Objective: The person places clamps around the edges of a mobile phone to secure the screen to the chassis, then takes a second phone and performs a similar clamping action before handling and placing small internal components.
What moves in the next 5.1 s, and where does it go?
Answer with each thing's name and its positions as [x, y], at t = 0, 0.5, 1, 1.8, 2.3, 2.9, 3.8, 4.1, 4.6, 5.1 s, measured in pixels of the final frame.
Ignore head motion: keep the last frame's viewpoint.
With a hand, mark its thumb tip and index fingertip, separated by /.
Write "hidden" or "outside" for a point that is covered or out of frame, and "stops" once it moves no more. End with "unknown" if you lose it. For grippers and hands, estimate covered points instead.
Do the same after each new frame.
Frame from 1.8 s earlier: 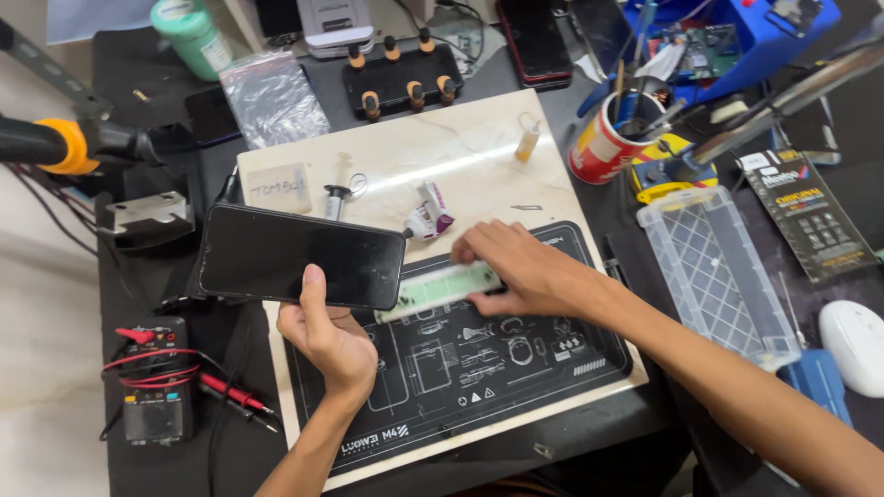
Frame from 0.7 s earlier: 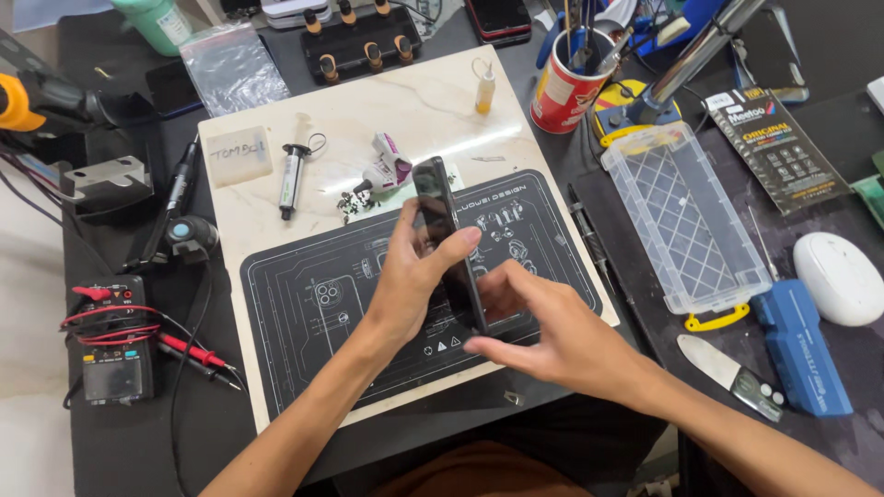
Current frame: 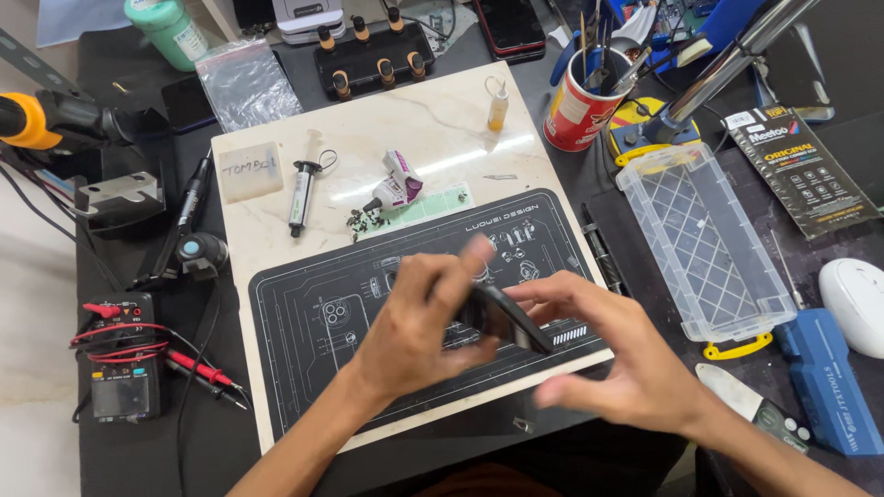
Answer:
black smartphone: [495, 309] [469, 277] [440, 301] [446, 298] [443, 302] [448, 306] [473, 310] [472, 312] [459, 324] [469, 317]
left hand: [501, 336]/[486, 242] [476, 294]/[391, 197] [467, 284]/[435, 207] [472, 281]/[433, 214] [462, 262]/[432, 210] [482, 279]/[446, 213] [517, 321]/[451, 221] [513, 340]/[462, 232] [514, 361]/[487, 260] [493, 360]/[476, 271]
right hand: [536, 396]/[519, 296] [514, 335]/[520, 314] [496, 377]/[475, 294] [494, 376]/[476, 299] [485, 363]/[471, 306] [482, 347]/[469, 337] [532, 293]/[518, 272] [541, 328]/[517, 285] [533, 344]/[504, 289] [549, 310]/[520, 280]

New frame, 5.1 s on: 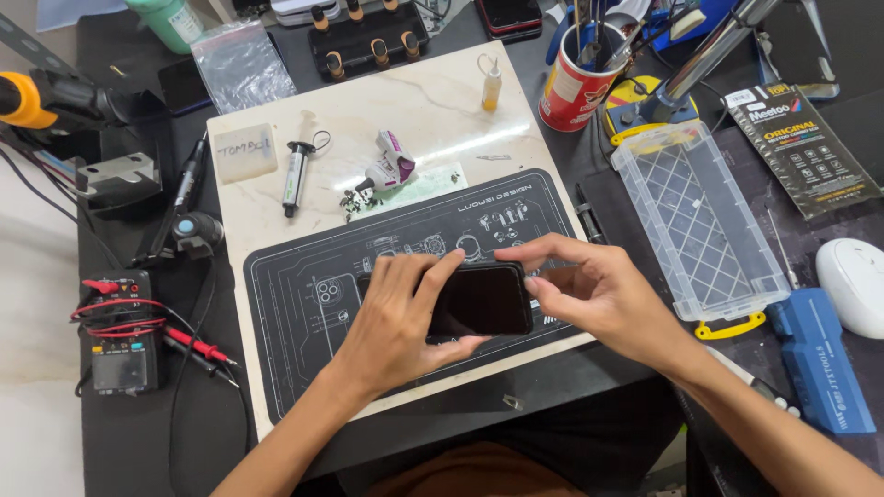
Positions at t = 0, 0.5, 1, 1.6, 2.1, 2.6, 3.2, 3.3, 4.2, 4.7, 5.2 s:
black smartphone: [450, 300] [450, 308] [452, 325] [456, 311] [480, 214] [468, 230] [475, 238] [449, 224] [428, 228] [439, 227] [481, 267]
left hand: [477, 343]/[457, 253] [472, 354]/[463, 260] [467, 374]/[478, 286] [451, 379]/[516, 275] [478, 233]/[431, 161] [470, 248]/[423, 180] [475, 252]/[437, 180] [455, 245]/[410, 177] [452, 253]/[415, 209] [468, 265]/[425, 193] [501, 313]/[474, 214]
right hand: [530, 291]/[501, 262] [531, 290]/[507, 278] [535, 311]/[517, 311] [548, 341]/[502, 322] [527, 301]/[514, 266] [512, 302]/[508, 283] [543, 228]/[536, 247] [557, 221]/[543, 227] [488, 309]/[475, 260] [499, 309]/[478, 268] [515, 282]/[517, 181]

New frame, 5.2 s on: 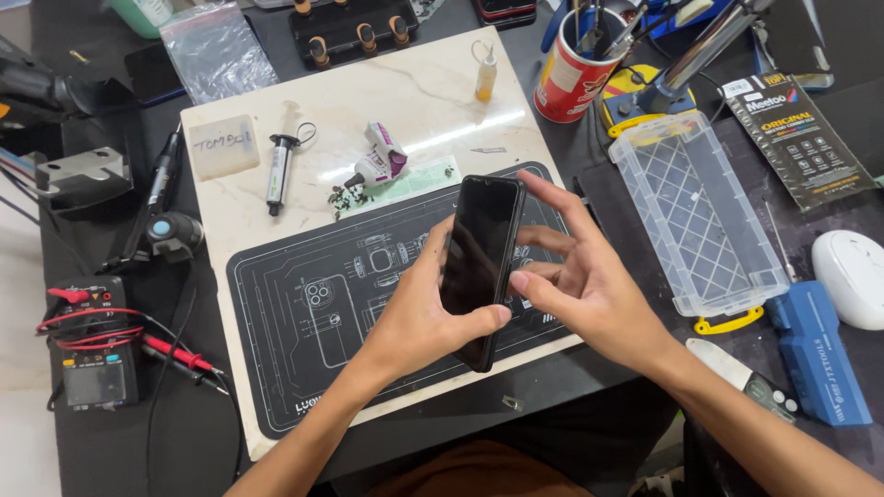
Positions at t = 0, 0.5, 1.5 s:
black smartphone: [482, 269] [487, 275] [499, 283]
left hand: [503, 317]/[474, 212] [505, 324]/[473, 220] [510, 338]/[472, 230]
right hand: [519, 285]/[521, 178] [526, 280]/[525, 185] [557, 216]/[539, 213]

